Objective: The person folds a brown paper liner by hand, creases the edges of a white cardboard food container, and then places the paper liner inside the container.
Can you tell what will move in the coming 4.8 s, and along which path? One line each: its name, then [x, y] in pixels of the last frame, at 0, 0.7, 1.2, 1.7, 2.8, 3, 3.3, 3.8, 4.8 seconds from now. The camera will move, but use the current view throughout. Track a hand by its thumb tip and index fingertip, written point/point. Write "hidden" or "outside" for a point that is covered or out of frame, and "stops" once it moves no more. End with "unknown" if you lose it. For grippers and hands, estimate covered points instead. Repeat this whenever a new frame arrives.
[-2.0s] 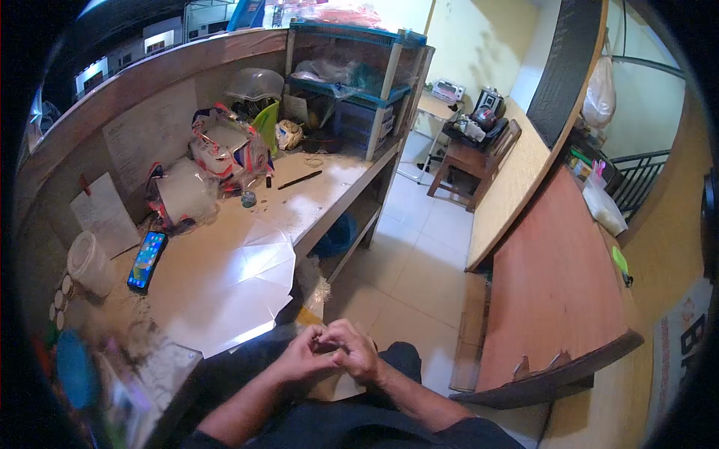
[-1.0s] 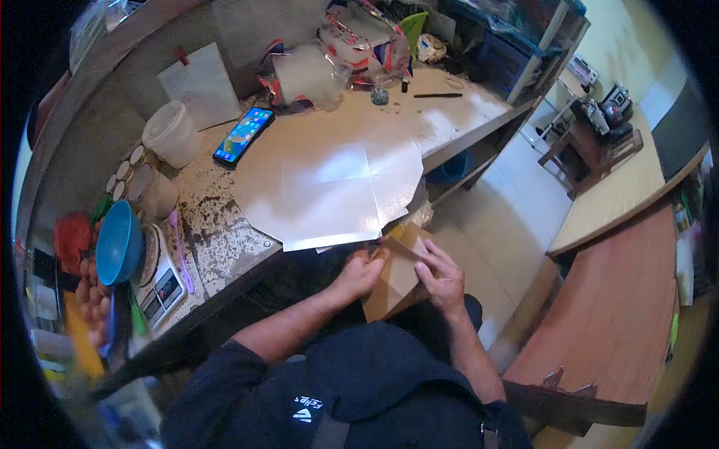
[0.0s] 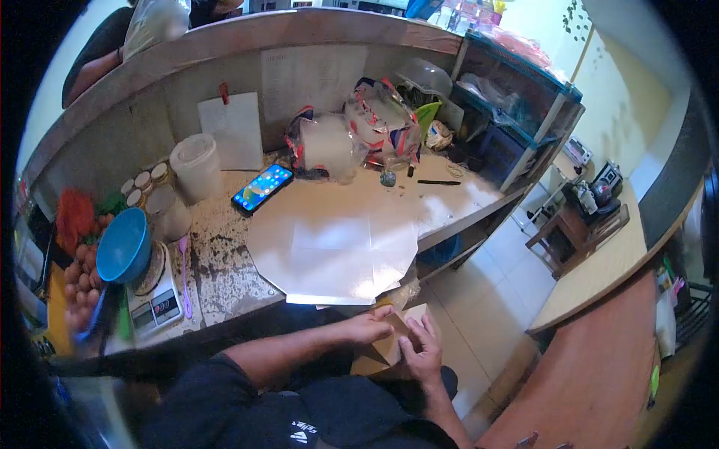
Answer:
folded brown paper food box: [388, 346] [381, 351] [389, 339] [392, 348] [390, 356] [392, 357] [409, 351] [422, 344] [412, 357]
left hand: [391, 328]/[401, 320] [387, 332]/[387, 332] [380, 345]/[385, 343] [374, 355]/[389, 340] [391, 358]/[389, 358] [396, 355]/[401, 350] [399, 364]/[408, 362] [424, 354]/[429, 351] [404, 345]/[405, 343]
right hand: [402, 336]/[408, 320] [395, 343]/[397, 330] [390, 348]/[413, 317] [405, 350]/[416, 332] [385, 363]/[397, 338] [391, 363]/[407, 336] [396, 370]/[428, 339] [429, 357]/[439, 354] [429, 364]/[434, 357]

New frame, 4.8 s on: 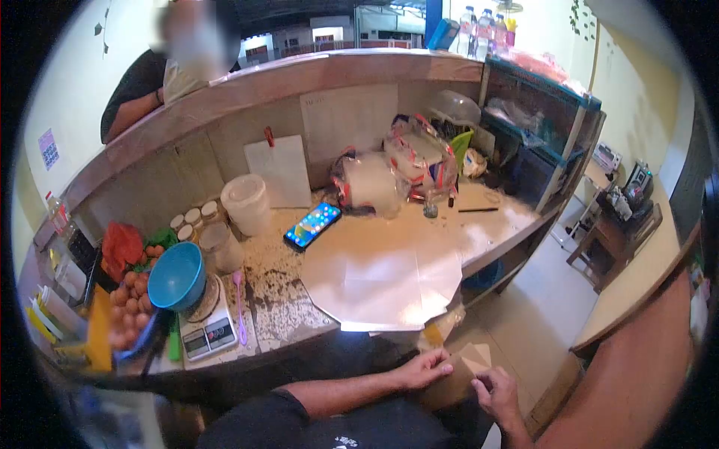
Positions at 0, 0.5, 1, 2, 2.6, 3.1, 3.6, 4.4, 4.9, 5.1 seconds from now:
folded brown paper food box: [458, 377] [457, 382] [477, 391] [525, 351] [482, 295] [415, 241] [410, 239] [414, 234] stops
left hand: [451, 366]/[451, 364] [451, 388]/[453, 369] [451, 409]/[477, 370] [487, 342]/[485, 317] [467, 288]/[460, 259] [393, 226]/[375, 208] [393, 228]/[379, 214] [401, 241]/[380, 210] [401, 243]/[382, 206] [400, 248]/[376, 200]
right hand: [474, 383]/[479, 376] [470, 393]/[473, 388] [469, 415]/[491, 374] [545, 399]/[564, 367] [506, 304]/[505, 291] [433, 234]/[437, 219] [458, 394]/[417, 358] [423, 405]/[397, 386] [482, 410]/[445, 367] [468, 244]/[492, 206]

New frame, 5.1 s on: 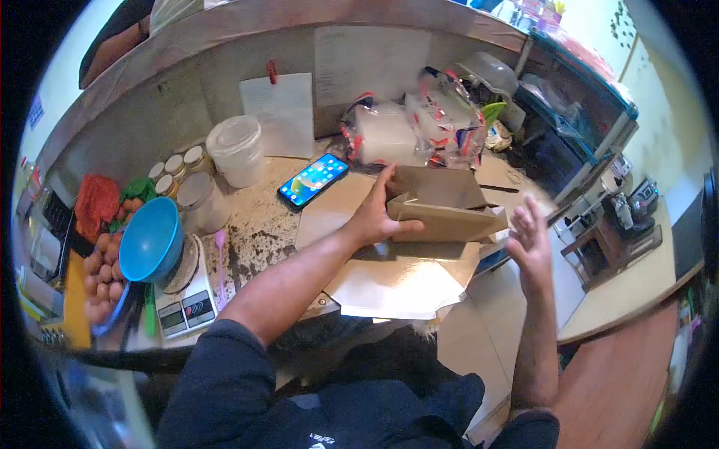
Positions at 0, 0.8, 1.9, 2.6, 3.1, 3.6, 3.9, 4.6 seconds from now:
folded brown paper food box: [443, 208] [531, 311] [572, 314] [537, 339] [441, 350] hidden hidden hidden
glossy die-cut cardboard box blank: [339, 213] [339, 213] [339, 213] [339, 213] [339, 213] [339, 213] [339, 213] [401, 252]
left hand: [420, 224]/[395, 161] [486, 351]/[496, 292] [533, 303]/[561, 279] [475, 419]/[472, 431] [413, 319]/[424, 325] [383, 281]/[381, 278] [404, 357]/[404, 348] [395, 324]/[396, 298]
right hand: [507, 238]/[530, 195] [534, 368]/[572, 301] [574, 345]/[600, 316] [573, 352]/[578, 344] [439, 382]/[472, 369] [432, 326]/[441, 308] [455, 321]/[470, 297] [467, 294]/[475, 271]

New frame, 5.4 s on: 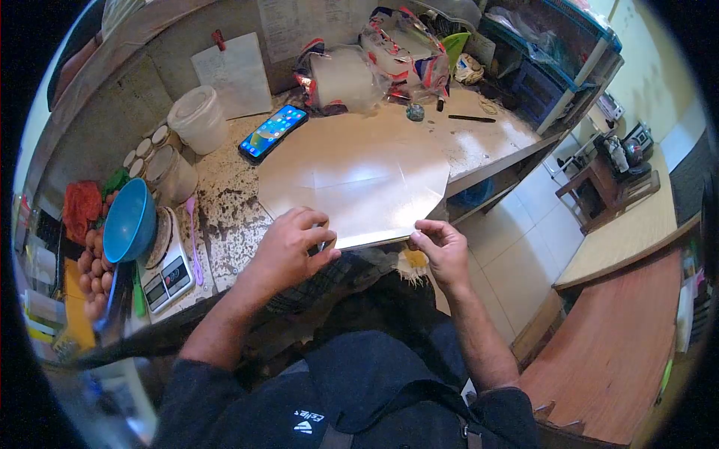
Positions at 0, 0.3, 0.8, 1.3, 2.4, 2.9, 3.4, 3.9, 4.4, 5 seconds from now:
left hand: [334, 248]/[330, 236] [332, 248]/[328, 239] [329, 249]/[326, 241] [329, 246]/[321, 242] [325, 227]/[321, 226] [325, 223]/[315, 215] [313, 234]/[312, 224] [319, 236]/[316, 231] [337, 236]/[329, 232] [339, 229]/[316, 213]
right hand: [416, 233]/[419, 223] [417, 232]/[418, 224] [414, 232]/[417, 225] [416, 232]/[417, 220] [386, 218]/[391, 214] [383, 219]/[394, 208] [386, 223]/[392, 214] [381, 253]/[414, 211] [383, 225]/[390, 219] [344, 192]/[342, 182]

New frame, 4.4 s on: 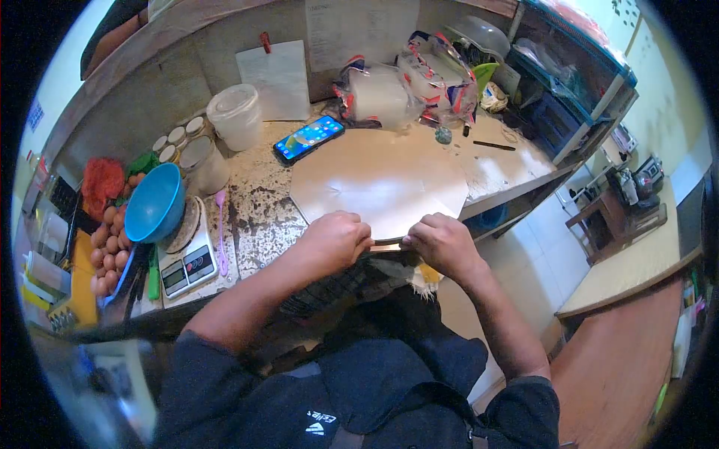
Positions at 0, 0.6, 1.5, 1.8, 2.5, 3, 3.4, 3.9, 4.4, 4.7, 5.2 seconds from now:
glossy die-cut cardboard box blank: [379, 185] [377, 180] [384, 207] [391, 214] [392, 184] [388, 186] [369, 189] [378, 186] [369, 187] [377, 186] [385, 189]
left hand: [367, 242]/[359, 238] [367, 237]/[346, 220] [326, 240]/[351, 223] [325, 222]/[341, 204] [361, 197]/[349, 157] [357, 204]/[368, 178] [346, 214]/[373, 180] [311, 210]/[356, 178] [306, 214]/[354, 177] [308, 213]/[349, 165] [305, 201]/[306, 192]
right hand: [410, 236]/[418, 232] [377, 203]/[375, 193] [417, 255]/[415, 243] [461, 229]/[443, 212] [433, 201]/[446, 182] [425, 204]/[431, 156] [388, 206]/[377, 137] [417, 175]/[428, 143] [391, 177]/[401, 144] [422, 175]/[435, 142] [455, 193]/[461, 186]

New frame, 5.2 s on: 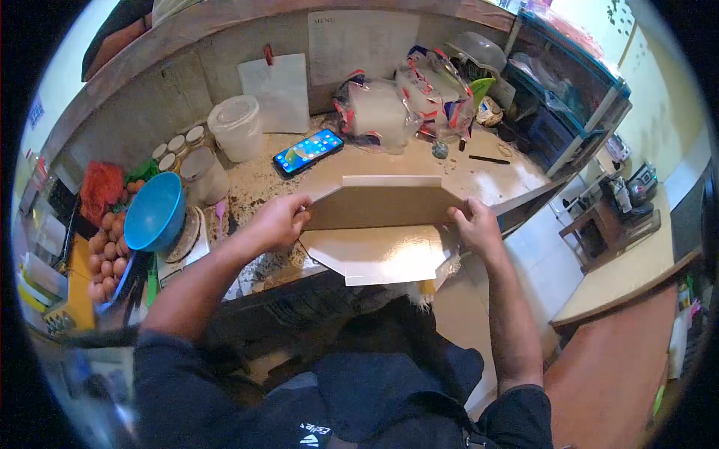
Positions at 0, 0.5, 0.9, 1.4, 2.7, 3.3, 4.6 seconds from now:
glossy die-cut cardboard box blank: [384, 204] [394, 228] [392, 248] [392, 258] [511, 364] [490, 363] [482, 336]
left hand: [306, 215]/[306, 206] [299, 248]/[305, 221] [310, 251]/[298, 229] [312, 255]/[296, 247] [523, 324]/[518, 320] [493, 342]/[497, 330] [468, 326]/[480, 315]
right hand: [452, 208]/[457, 201] [454, 290]/[475, 269] [435, 302]/[447, 286] [436, 326]/[440, 315] [533, 336]/[549, 305] [503, 338]/[516, 325] [494, 340]/[507, 339]

